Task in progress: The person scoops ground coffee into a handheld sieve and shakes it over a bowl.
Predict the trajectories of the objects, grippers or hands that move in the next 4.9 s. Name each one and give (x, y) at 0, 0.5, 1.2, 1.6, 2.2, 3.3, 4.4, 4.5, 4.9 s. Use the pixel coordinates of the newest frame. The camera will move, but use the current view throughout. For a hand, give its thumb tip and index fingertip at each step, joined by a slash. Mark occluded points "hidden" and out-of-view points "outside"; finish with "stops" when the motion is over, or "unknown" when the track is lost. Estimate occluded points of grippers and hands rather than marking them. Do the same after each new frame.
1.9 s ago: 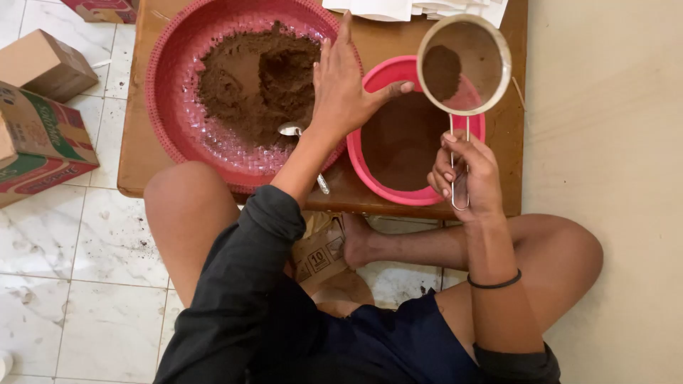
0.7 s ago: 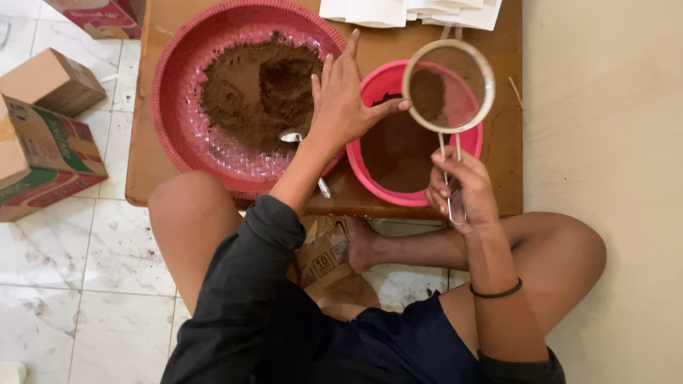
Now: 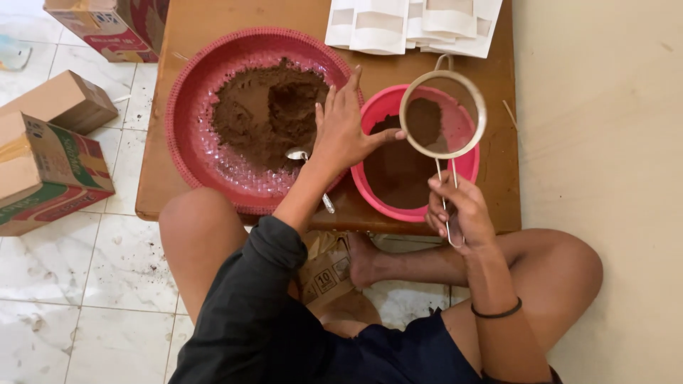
metal mesh sieve: (443, 115) (443, 119) (446, 117) (452, 116) (453, 129) (467, 131) (460, 122) (466, 120) (457, 118)
left hand: (405, 138)/(355, 72) (404, 139)/(354, 71) (404, 139)/(357, 69) (406, 138)/(357, 69) (412, 149)/(368, 77) (424, 159)/(387, 85) (420, 141)/(376, 73) (420, 140)/(375, 72) (413, 136)/(366, 68)
right hand: (437, 182)/(436, 186) (439, 188)/(438, 191) (443, 187)/(441, 191) (444, 186)/(441, 187) (463, 204)/(462, 207) (473, 196)/(472, 204) (456, 187)/(453, 195) (458, 185)/(454, 189) (447, 185)/(446, 192)

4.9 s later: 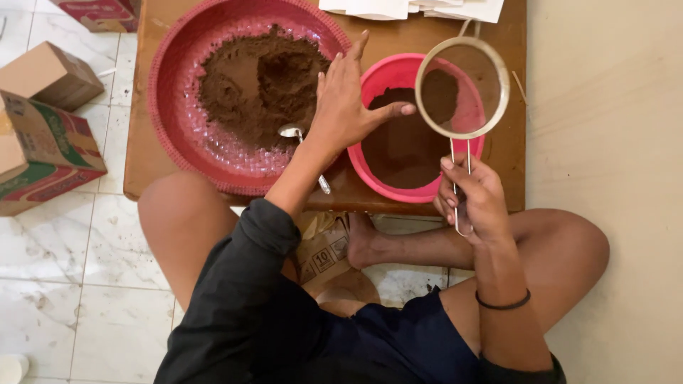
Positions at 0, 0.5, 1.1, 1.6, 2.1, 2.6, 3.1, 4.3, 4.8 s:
metal mesh sieve: (462, 89) (453, 87) (444, 85) (443, 81) (442, 65) (435, 63) (429, 63) (456, 61) (454, 70)
left hand: (413, 111)/(361, 35) (405, 106)/(350, 32) (400, 106)/(344, 33) (400, 106)/(345, 35) (399, 97)/(341, 30) (395, 90)/(339, 28) (394, 89)/(340, 31) (406, 94)/(351, 32) (413, 102)/(362, 35)
right hand: (450, 163)/(449, 171) (438, 167)/(436, 168) (431, 163)/(430, 165) (429, 162)/(429, 160) (423, 151)/(425, 147) (415, 147)/(419, 141) (416, 145)/(421, 139) (431, 146)/(438, 142) (443, 158)/(448, 152)

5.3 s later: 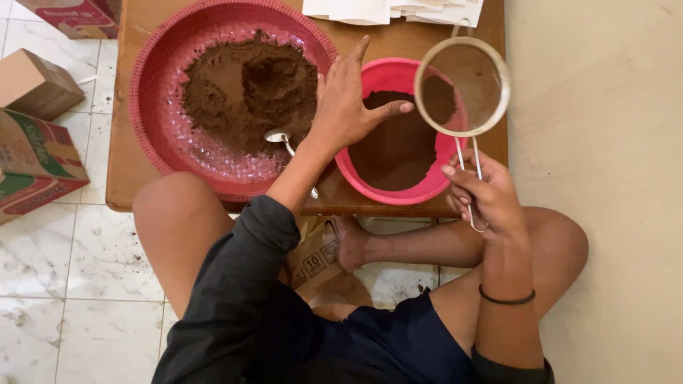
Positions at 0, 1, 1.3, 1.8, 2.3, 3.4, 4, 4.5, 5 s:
metal mesh sieve: (462, 87) (460, 99) (452, 99) (422, 107) (426, 105) (458, 102) (449, 108) (447, 106) (454, 103)
left hand: (411, 110)/(363, 41) (405, 118)/(362, 35) (399, 126)/(362, 41) (380, 138)/(352, 38) (376, 141)/(346, 38) (396, 142)/(372, 50) (396, 141)/(371, 51) (398, 139)/(371, 52) (397, 129)/(373, 46)
right hand: (450, 171)/(453, 167) (463, 188)/(461, 183) (455, 193)/(454, 188) (433, 202)/(431, 195) (438, 197)/(434, 193) (467, 195)/(462, 188) (464, 198)/(454, 193) (459, 188)/(455, 187) (460, 182)/(449, 174)

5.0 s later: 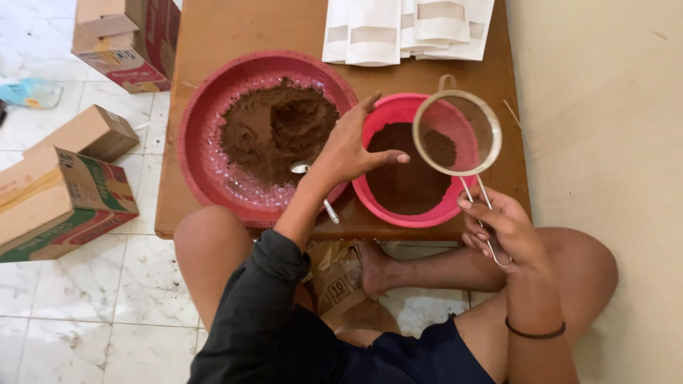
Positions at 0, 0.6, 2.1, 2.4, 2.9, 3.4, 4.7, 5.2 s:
metal mesh sieve: (457, 133) (441, 139) (425, 115) (421, 115) (424, 100) (439, 104) (436, 106) (430, 113)
left hand: (406, 159)/(381, 89) (403, 158)/(378, 91) (396, 139)/(351, 80) (396, 139)/(350, 81) (395, 137)/(351, 81) (393, 136)/(351, 84) (401, 117)/(381, 86) (400, 122)/(375, 83)
right hand: (468, 205)/(458, 198) (460, 213)/(448, 209) (433, 186)/(429, 182) (431, 185)/(428, 182) (454, 161)/(448, 162) (466, 158)/(457, 170) (463, 159)/(458, 171) (458, 165)/(452, 179)

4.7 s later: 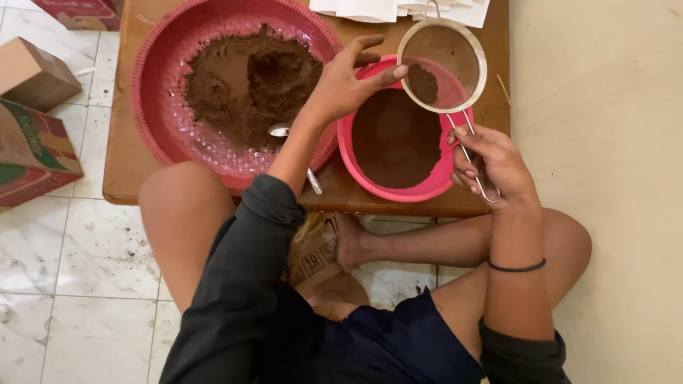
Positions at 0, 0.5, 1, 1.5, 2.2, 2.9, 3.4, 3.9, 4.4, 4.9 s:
metal mesh sieve: (442, 66) (432, 75) (439, 69) (435, 69) (437, 77) (430, 78) (417, 79) (442, 75) (467, 72) (460, 74)
left hand: (401, 77)/(379, 40) (400, 82)/(374, 35) (393, 87)/(362, 30) (400, 88)/(369, 30) (393, 101)/(367, 40) (381, 107)/(354, 42) (377, 115)/(355, 47) (401, 95)/(363, 26) (418, 96)/(380, 30) (422, 99)/(384, 33)
right hand: (463, 128)/(456, 142) (456, 135)/(447, 150) (459, 134)/(448, 147) (453, 133)/(445, 147) (458, 143)/(447, 154) (447, 143)/(437, 154) (435, 147)/(427, 159) (458, 142)/(446, 152) (476, 136)/(464, 146) (473, 139)/(461, 150)

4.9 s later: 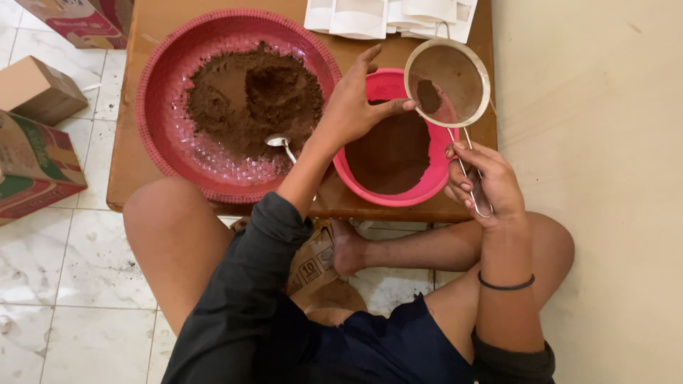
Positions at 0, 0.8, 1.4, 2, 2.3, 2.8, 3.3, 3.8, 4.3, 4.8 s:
metal mesh sieve: (447, 84) (412, 86) (403, 90) (412, 88) (405, 90) (417, 89) (435, 81) (421, 84) stops
left hand: (413, 109)/(376, 47) (380, 106)/(346, 42) (361, 114)/(334, 55) (363, 113)/(336, 56) (364, 114)/(339, 53) (370, 118)/(346, 53) (380, 113)/(357, 51) (382, 110)/(359, 48) (381, 110)/(360, 49) (384, 108)/(367, 51)
right hand: (462, 145)/(451, 155) (431, 149)/(421, 161) (419, 153)/(410, 163) (425, 152)/(417, 163) (425, 151)/(417, 165) (441, 152)/(429, 164) (457, 143)/(440, 158) (461, 139)/(438, 159) (446, 149)/(436, 169) (442, 150)/(432, 163)

